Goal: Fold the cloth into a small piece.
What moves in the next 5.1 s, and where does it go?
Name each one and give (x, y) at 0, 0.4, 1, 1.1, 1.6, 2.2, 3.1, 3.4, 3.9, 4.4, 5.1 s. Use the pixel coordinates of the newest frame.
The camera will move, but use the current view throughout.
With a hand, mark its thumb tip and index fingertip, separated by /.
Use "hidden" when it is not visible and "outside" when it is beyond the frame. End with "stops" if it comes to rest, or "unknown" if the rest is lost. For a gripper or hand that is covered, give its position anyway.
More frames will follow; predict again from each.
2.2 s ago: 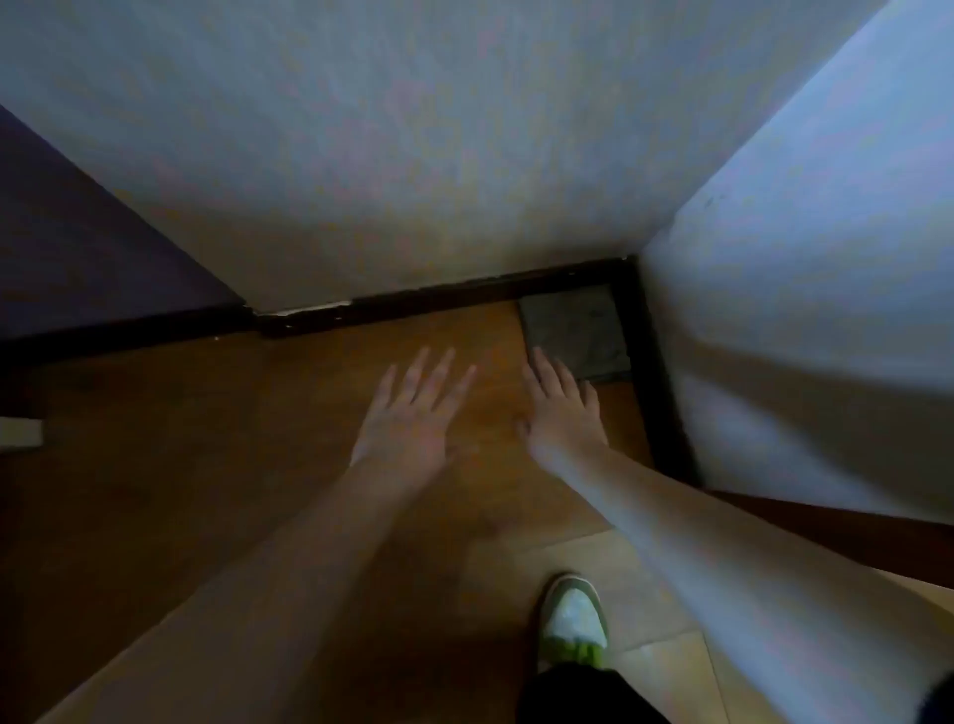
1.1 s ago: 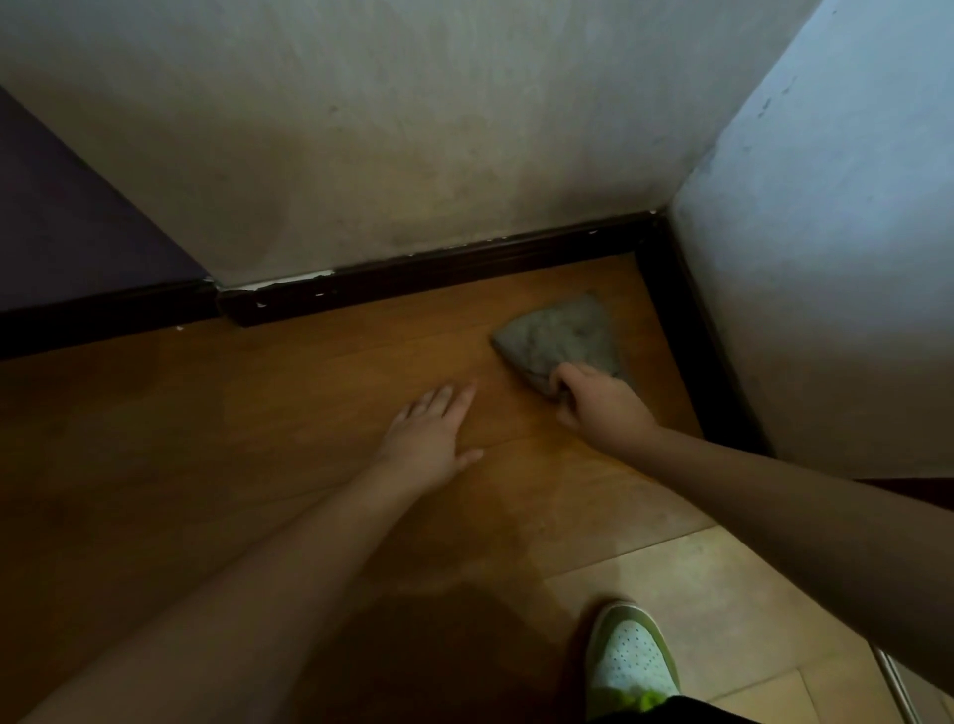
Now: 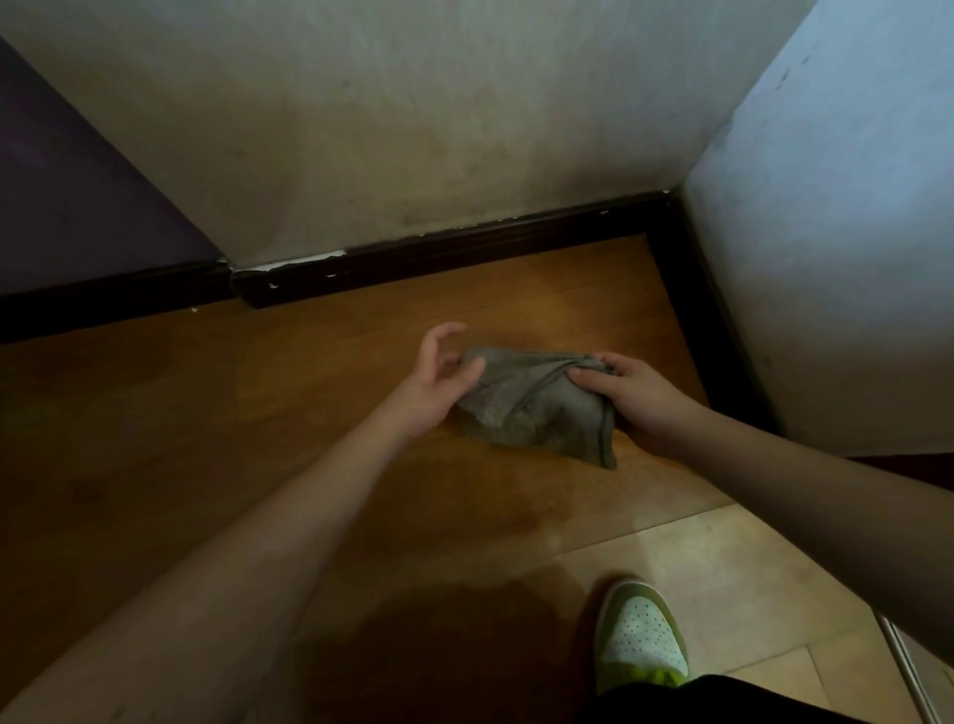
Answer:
gray cleaning cloth: (537, 402) (538, 407) (519, 374) (521, 377) (560, 384) (520, 384) (518, 373) (520, 379) (520, 374) (513, 418) (497, 429)
left hand: (489, 362)/(473, 332) (486, 384)/(484, 377) (488, 333)/(491, 310) (508, 338)/(521, 314) (453, 308)/(475, 331) (472, 368)/(480, 365) (436, 356)/(449, 351) (440, 355)/(449, 357) (468, 373)/(464, 326) (440, 425)/(465, 415) (458, 414)/(438, 380)
right hand: (566, 370)/(561, 369) (563, 366)/(555, 368) (562, 390)/(564, 360) (547, 404)/(537, 351) (557, 350)/(537, 340) (573, 362)/(557, 344) (597, 367)/(584, 379) (594, 366)/(576, 378) (571, 379)/(568, 327) (584, 451)/(558, 427) (547, 489)/(509, 433)

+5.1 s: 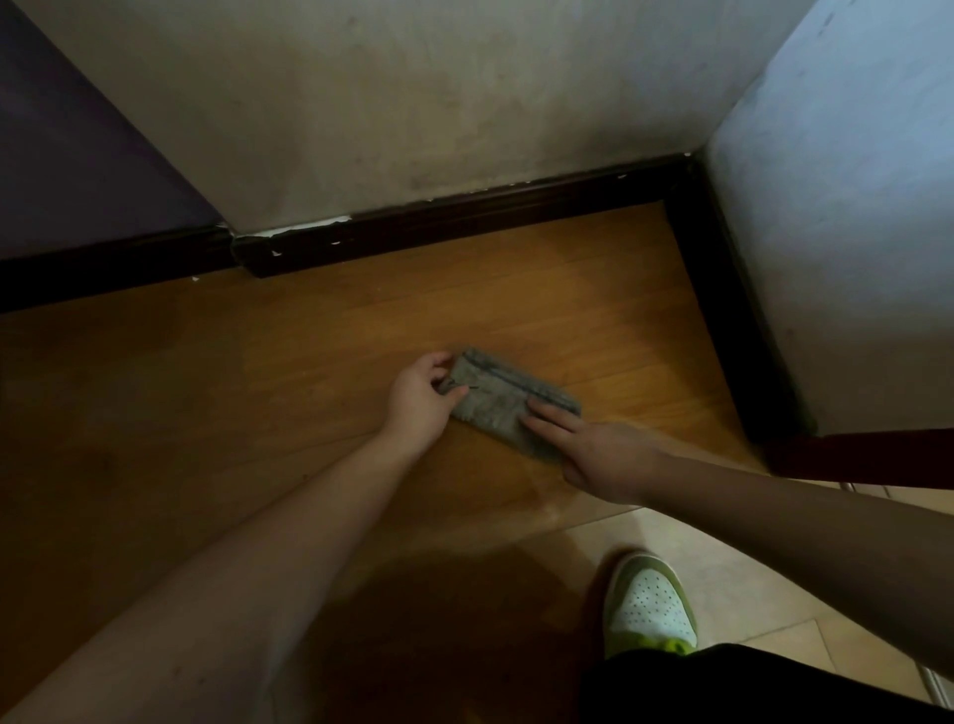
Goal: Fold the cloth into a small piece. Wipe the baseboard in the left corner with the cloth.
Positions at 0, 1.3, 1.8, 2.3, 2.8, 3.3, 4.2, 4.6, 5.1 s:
gray cleaning cloth: (507, 402) (534, 403) (533, 403) (538, 347) (551, 310) (544, 324) (542, 295) (486, 270) (380, 313)
left hand: (467, 386)/(447, 352) (532, 445)/(532, 440) (526, 424)/(504, 396) (520, 339)/(516, 312) (519, 323)/(530, 276) (509, 332)/(532, 311) (511, 308)/(497, 272) (465, 254)/(493, 263) (397, 336)/(372, 315)
right hand: (557, 462)/(519, 406) (554, 404)/(551, 390) (557, 414)/(550, 398) (551, 356)/(542, 325) (574, 325)/(556, 287) (555, 310)/(538, 296) (553, 321)/(565, 277) (502, 339)/(499, 270) (397, 319)/(381, 258)

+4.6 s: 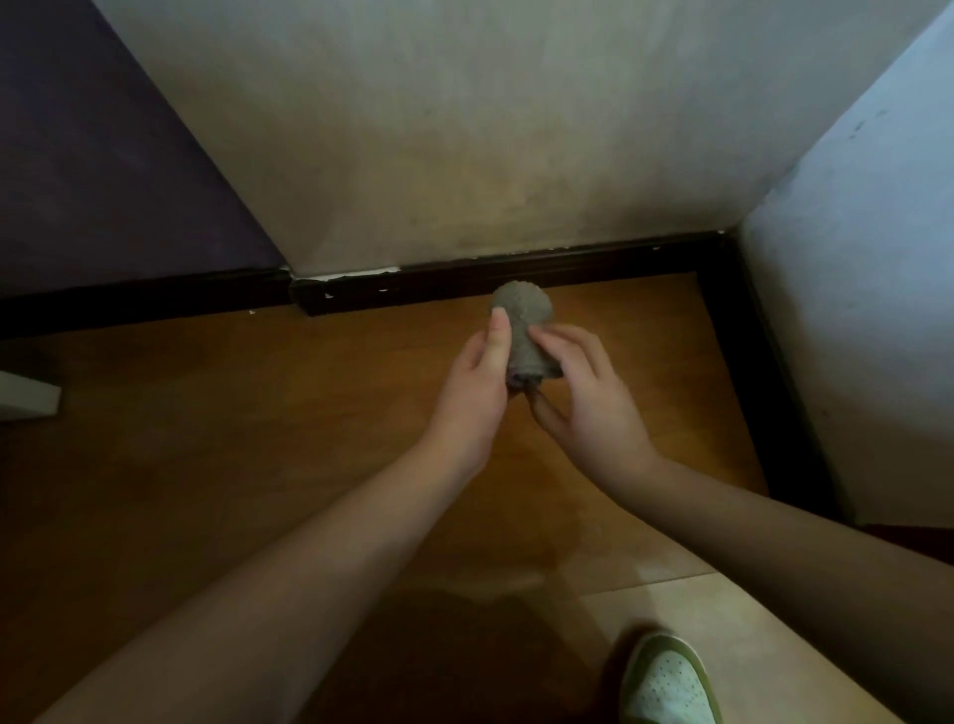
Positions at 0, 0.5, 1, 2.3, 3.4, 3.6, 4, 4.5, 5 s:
gray cleaning cloth: (523, 328) (419, 360) (261, 373) (67, 335) (281, 317) (218, 323) (53, 312) (178, 288) (265, 284)
left hand: (505, 313)/(530, 322) (434, 384)/(411, 360) (281, 396)/(253, 369) (88, 342)/(40, 348) (298, 330)/(270, 320) (235, 335)/(203, 330) (70, 318)/(11, 315) (200, 291)/(150, 284) (285, 304)/(245, 272)
right hand: (533, 394)/(535, 328) (435, 368)/(425, 309) (298, 382)/(289, 342) (334, 435)/(307, 402) stops

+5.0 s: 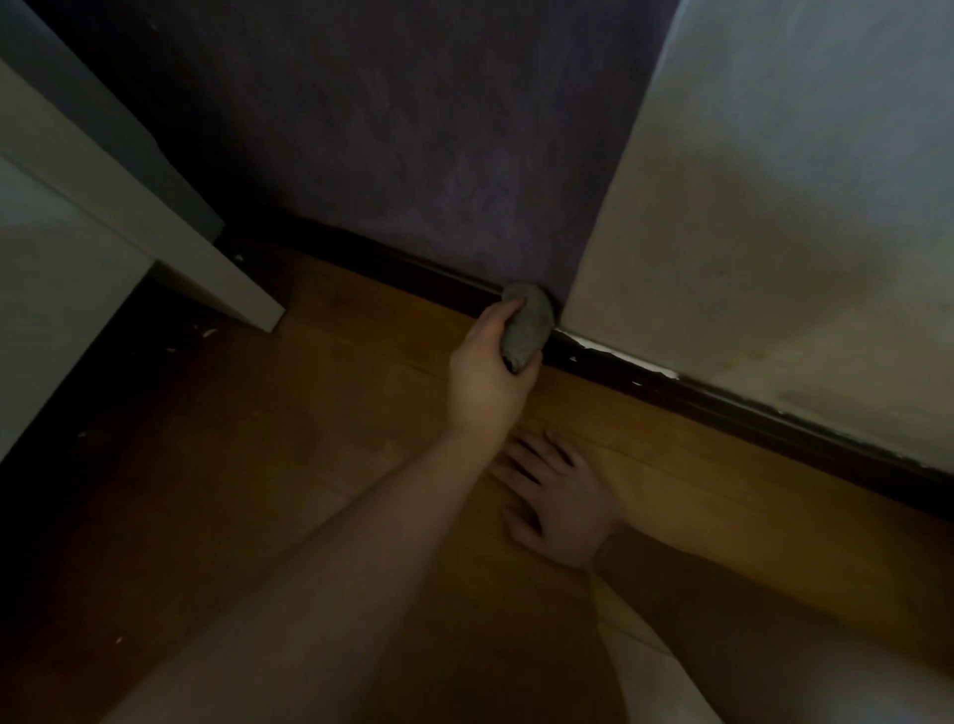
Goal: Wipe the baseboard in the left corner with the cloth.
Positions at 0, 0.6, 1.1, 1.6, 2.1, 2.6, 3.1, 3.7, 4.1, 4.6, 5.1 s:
gray cleaning cloth: (526, 324) (496, 395) (548, 409) (539, 422) (563, 490) (571, 454) (575, 395) (796, 489) (754, 472) (570, 365) (727, 417)
left hand: (534, 355)/(514, 302) (504, 421)/(484, 375) (563, 435)/(530, 396) (558, 447)/(520, 403) (580, 520)/(537, 464) (589, 478)/(547, 434) (597, 411)/(548, 381) (813, 523)/(774, 466) (766, 507)/(733, 447) (573, 384)/(551, 348) (752, 440)/(702, 391)
right hand: (504, 512)/(488, 457) (508, 519)/(493, 459) (698, 571)/(703, 512) (704, 581)/(710, 516) (710, 580)/(715, 515) (778, 689)/(792, 615) (779, 692)/(794, 619) (782, 692)/(791, 618) (793, 695)/(793, 626) (793, 692)/(787, 621) (786, 691)/(787, 619)

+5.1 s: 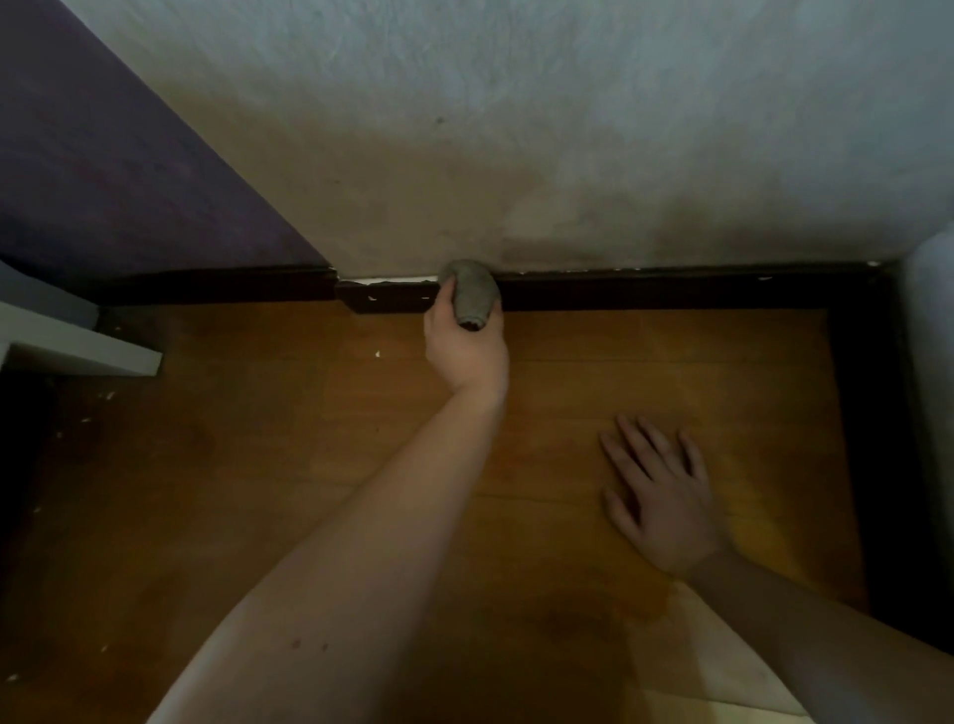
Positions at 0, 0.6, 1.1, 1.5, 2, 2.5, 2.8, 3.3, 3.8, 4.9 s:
gray cleaning cloth: (473, 293) (659, 301) (358, 328) (419, 323) (618, 344) (589, 361) (592, 361) (598, 346) (607, 323) (826, 320)
left hand: (494, 302)/(450, 280) (660, 335)/(643, 285) (380, 343)/(340, 323) (442, 337)/(405, 315) (623, 368)/(611, 320) (593, 384)/(574, 342) (593, 385)/(578, 342) (608, 367)/(580, 330) (622, 339)/(581, 312) (831, 349)/(801, 299)
right hand: (607, 488)/(606, 435) (611, 489)/(609, 438) (612, 491)/(613, 437) (609, 489)/(609, 437) (610, 490)/(608, 437) (610, 488)/(609, 434) (693, 557)/(717, 493) (715, 585)/(733, 523) (712, 585)/(729, 524) (713, 593)/(722, 527)

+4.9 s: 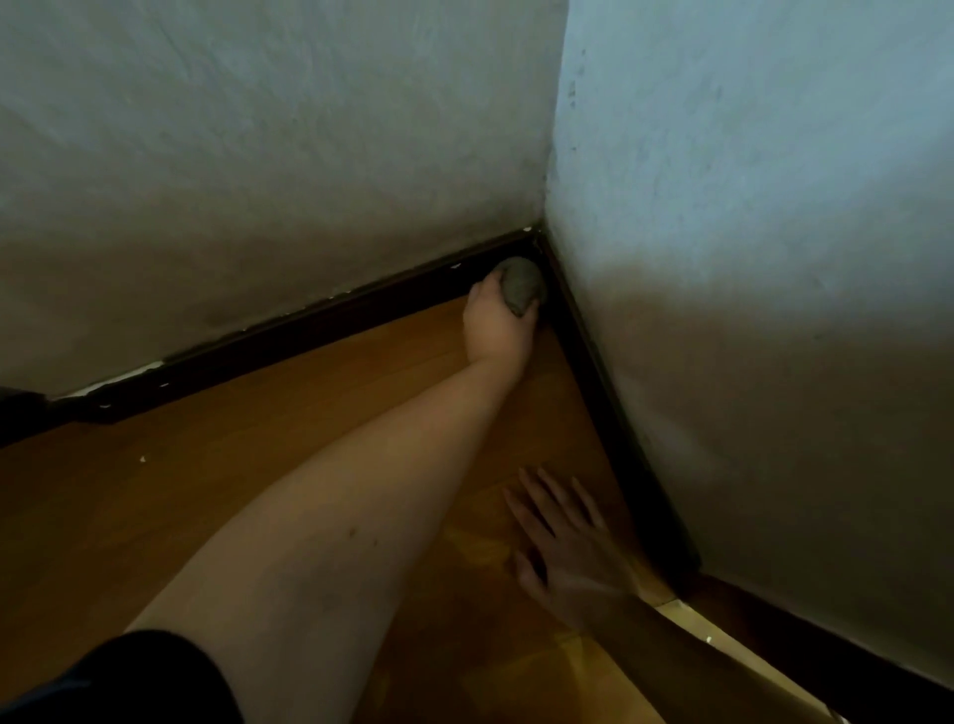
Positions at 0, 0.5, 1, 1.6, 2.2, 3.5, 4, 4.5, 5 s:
gray cleaning cloth: (520, 284) (530, 320) (475, 274) (336, 333) (520, 240) (426, 379) (511, 342) (508, 291) (554, 369)
left hand: (530, 306)/(499, 272) (533, 347)/(520, 305) (476, 297)/(453, 265) (342, 355)/(311, 325) (517, 261)/(491, 233) (429, 400)/(406, 371) (507, 368)/(489, 315) (501, 311)/(487, 274) (556, 397)/(545, 350)
right hand: (515, 550)/(510, 488) (520, 549)/(515, 490) (521, 547)/(516, 489) (524, 548)/(518, 489) (519, 548)/(512, 490) (506, 571)/(520, 483) (522, 687)/(550, 546) (533, 681)/(547, 546) (532, 674)/(542, 542)

